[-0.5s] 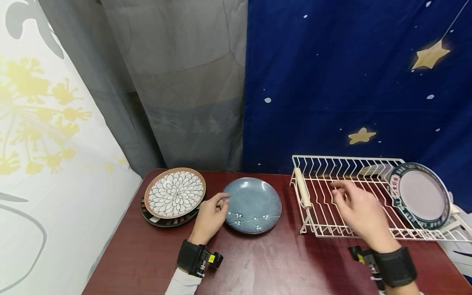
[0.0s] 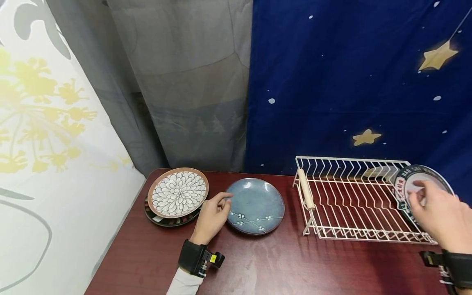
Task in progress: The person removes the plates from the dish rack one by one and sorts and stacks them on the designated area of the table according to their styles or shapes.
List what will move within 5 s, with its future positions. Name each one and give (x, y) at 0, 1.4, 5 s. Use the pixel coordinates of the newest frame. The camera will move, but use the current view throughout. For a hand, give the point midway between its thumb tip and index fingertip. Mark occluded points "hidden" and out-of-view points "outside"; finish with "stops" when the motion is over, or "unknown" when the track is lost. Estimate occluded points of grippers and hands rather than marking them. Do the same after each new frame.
white plate with teal lettered rim: (423, 194) (428, 199) (368, 178)
right hand: (418, 188) (456, 207) (393, 198)

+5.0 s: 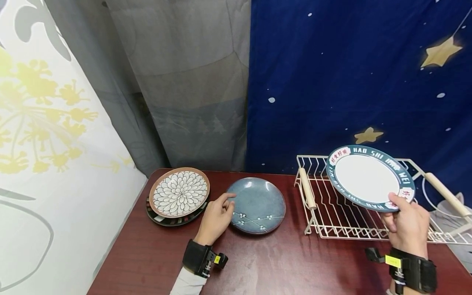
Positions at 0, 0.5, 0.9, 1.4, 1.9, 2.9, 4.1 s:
white plate with teal lettered rim: (369, 178) (358, 175) (347, 174) (334, 176) (319, 177) (280, 188) (259, 201)
right hand: (395, 197) (384, 195) (373, 195) (362, 194) (347, 193) (306, 199) (289, 202)

